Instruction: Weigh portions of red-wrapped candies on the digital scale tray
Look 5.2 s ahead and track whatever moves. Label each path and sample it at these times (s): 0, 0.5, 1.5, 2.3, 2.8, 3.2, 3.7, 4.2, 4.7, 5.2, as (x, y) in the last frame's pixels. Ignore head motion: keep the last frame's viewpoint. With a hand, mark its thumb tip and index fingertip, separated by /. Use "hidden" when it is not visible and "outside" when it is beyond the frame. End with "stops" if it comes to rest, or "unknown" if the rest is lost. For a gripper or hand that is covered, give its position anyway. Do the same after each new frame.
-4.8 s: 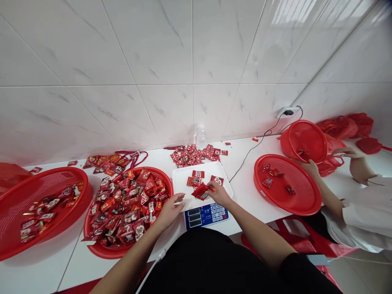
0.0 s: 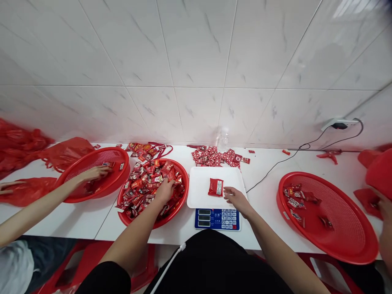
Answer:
handful of red and orange candies: (173, 183) (194, 183) (204, 191) (207, 193) (207, 190) (206, 191) (206, 190) (204, 189) (204, 185) (208, 190)
left hand: (174, 185)/(175, 183) (193, 178)/(192, 178) (177, 197)/(177, 190) (206, 194)/(209, 180) (204, 196)/(205, 183) (202, 198)/(205, 189) (178, 186)/(179, 179) (199, 186)/(199, 178) (194, 190)/(195, 187) (200, 194)/(200, 191)
right hand: (225, 193)/(223, 189) (235, 195)/(231, 192) (222, 196)/(220, 192) (221, 196)/(219, 192) (211, 196)/(212, 182) (205, 182)/(207, 174) (213, 187)/(214, 180) (206, 195)/(211, 182) (203, 192)/(204, 183) (212, 176)/(214, 173)

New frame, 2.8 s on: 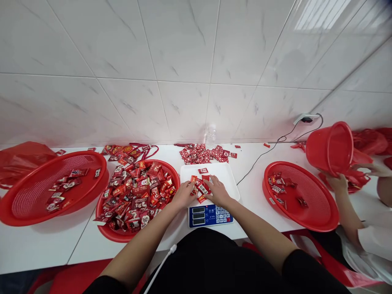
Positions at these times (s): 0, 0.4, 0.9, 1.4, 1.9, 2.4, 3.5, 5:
handful of red and orange candies: (200, 189) (199, 190) (199, 189) (197, 187) (197, 184) (201, 188) (184, 192) (189, 183)
left hand: (197, 195)/(197, 182) (195, 197)/(197, 188) (168, 189)/(169, 181) (192, 185)/(191, 177) (187, 190)/(187, 187) (193, 193)/(193, 191) (179, 187)/(192, 188) (178, 177)/(186, 175)
right hand: (205, 194)/(204, 180) (198, 181)/(199, 173) (206, 185)/(206, 178) (200, 193)/(203, 180) (195, 191)/(196, 182) (204, 174)/(206, 171) (184, 201)/(183, 187) (199, 174)/(197, 176)

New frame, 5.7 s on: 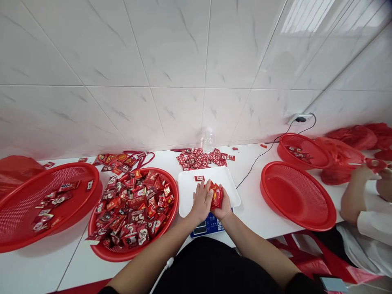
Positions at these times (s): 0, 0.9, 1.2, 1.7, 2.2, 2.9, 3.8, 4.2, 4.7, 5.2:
handful of red and orange candies: (216, 196) (292, 192) (284, 196) stops
handful of dark red candies: hidden hidden hidden hidden hidden (162, 204) (192, 193) (192, 193) (191, 192) (201, 195)
red and gold candy packet: hidden hidden hidden hidden hidden hidden (205, 194) (205, 194) (213, 192) (214, 192)
small orange-red candy: hidden hidden hidden hidden hidden hidden (186, 210) (186, 210) (186, 210) (203, 205)
left hand: (212, 190)/(210, 180) (165, 201)/(163, 194) (161, 191)/(153, 180) (167, 221)/(168, 203) (166, 215)/(168, 197) (165, 216)/(170, 201) (186, 190)/(185, 180) (164, 195)/(163, 186) (181, 195)/(180, 186) (197, 205)/(199, 190)
right hand: (217, 186)/(209, 184) (317, 197)/(308, 189) (285, 186)/(281, 184) (239, 182)/(235, 178) (223, 190)/(218, 185) (226, 190)/(223, 186) (221, 193)/(217, 190) (206, 209)/(201, 193) (215, 202)/(213, 189) (209, 202)/(203, 188)

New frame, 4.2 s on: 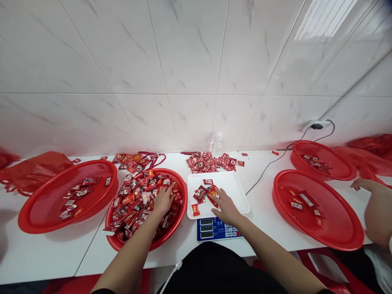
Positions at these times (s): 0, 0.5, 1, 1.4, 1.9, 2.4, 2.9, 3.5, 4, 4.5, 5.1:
small red and white candy: (208, 181) (208, 181) (208, 181) (208, 181) (208, 181) (208, 181) (208, 181) (208, 181) (206, 186) (194, 193) (188, 202)
handful of dark red candies: (201, 194) (200, 193) (209, 196) (210, 195) (210, 195) (211, 193) (209, 191) (195, 207) (191, 207) (193, 202) (193, 203)
red and gold candy packet: (214, 196) (222, 194) (223, 194) (225, 193) (225, 194) (227, 191) (227, 191) (227, 191) (227, 191) (227, 191) (223, 189)
small orange-red candy: (195, 210) (195, 210) (212, 206) hidden hidden hidden (215, 209) (215, 209) (215, 209) (216, 207) (216, 205)
left hand: (174, 194)/(173, 185) (191, 195)/(190, 186) (206, 206)/(207, 191) (178, 204)/(176, 191) (165, 195)/(168, 188) (163, 190)/(158, 182) (189, 203)/(189, 198) (190, 193)/(197, 192) (182, 194)/(191, 194) (190, 190)/(197, 191) (182, 191)/(193, 187)
right hand: (214, 211)/(210, 195) (224, 205)/(221, 192) (217, 205)/(212, 190) (218, 208)/(215, 194) (222, 210)/(218, 194) (204, 206)/(205, 187) (207, 192)/(205, 186) (194, 199)/(192, 189) (210, 189)/(205, 184) (192, 210)/(187, 199) (215, 208)/(215, 193)

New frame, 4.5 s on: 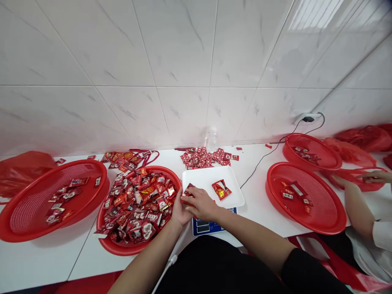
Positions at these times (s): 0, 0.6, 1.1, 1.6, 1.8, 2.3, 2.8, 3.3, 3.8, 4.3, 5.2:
small red and white candy: (189, 191) (183, 200) (188, 200) hidden hidden hidden hidden hidden hidden hidden hidden
handful of dark red candies: (187, 200) (187, 201) (191, 201) (189, 197) (180, 196) (128, 197) (69, 198) stops
red and gold candy packet: (221, 189) (218, 186) (215, 183) (190, 193) (181, 195) hidden hidden hidden hidden hidden hidden
handful of red and white candies: hidden hidden hidden hidden hidden hidden hidden (169, 194) (161, 183) (203, 191) (203, 191)
left hand: (185, 189)/(192, 189) (176, 190)/(187, 184) (181, 188)/(192, 186) (185, 188)/(194, 185) (169, 187)/(181, 180) unknown
right hand: (187, 208)/(181, 198) (211, 204)/(210, 189) (212, 184)/(210, 179) (187, 213)/(183, 196) (191, 205)/(189, 186) (220, 198)/(220, 183) (214, 201)/(213, 187) (210, 206)/(208, 192) (216, 204)/(214, 191) stops

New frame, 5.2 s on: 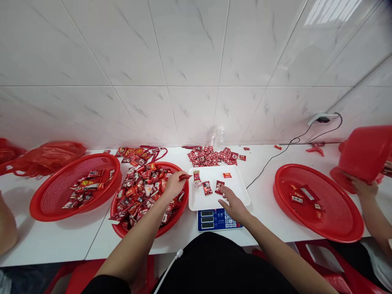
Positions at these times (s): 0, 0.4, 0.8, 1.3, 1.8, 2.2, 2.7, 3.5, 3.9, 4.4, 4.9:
handful of red and white candies: (208, 187) (218, 187) (216, 187) (219, 189) (219, 189) (219, 189) (217, 185) stops
red and gold candy packet: (184, 177) (203, 186) (207, 192) stops
small orange candy: (227, 175) (227, 175) (227, 175) (226, 174) (228, 175) (220, 176) (190, 191) (187, 198) (206, 204) (214, 211) (207, 203)
left hand: (185, 180)/(190, 176) (201, 187)/(200, 171) (205, 189)/(206, 178) (188, 194)/(187, 186) (188, 198)/(186, 189) (189, 196)/(187, 188) (189, 193)/(187, 195) (187, 199)/(183, 200) (204, 206)/(201, 208) (212, 212)/(210, 214) (176, 230)/(187, 225)
right hand: (220, 200)/(219, 188) (227, 190)/(228, 180) (225, 186)/(225, 174) (225, 183)/(225, 173) (229, 178)/(226, 175) (223, 176)/(222, 175) (210, 194)/(208, 186) (227, 192)/(225, 182) (227, 194)/(224, 185) (221, 213)/(216, 201) (208, 209)/(203, 202)

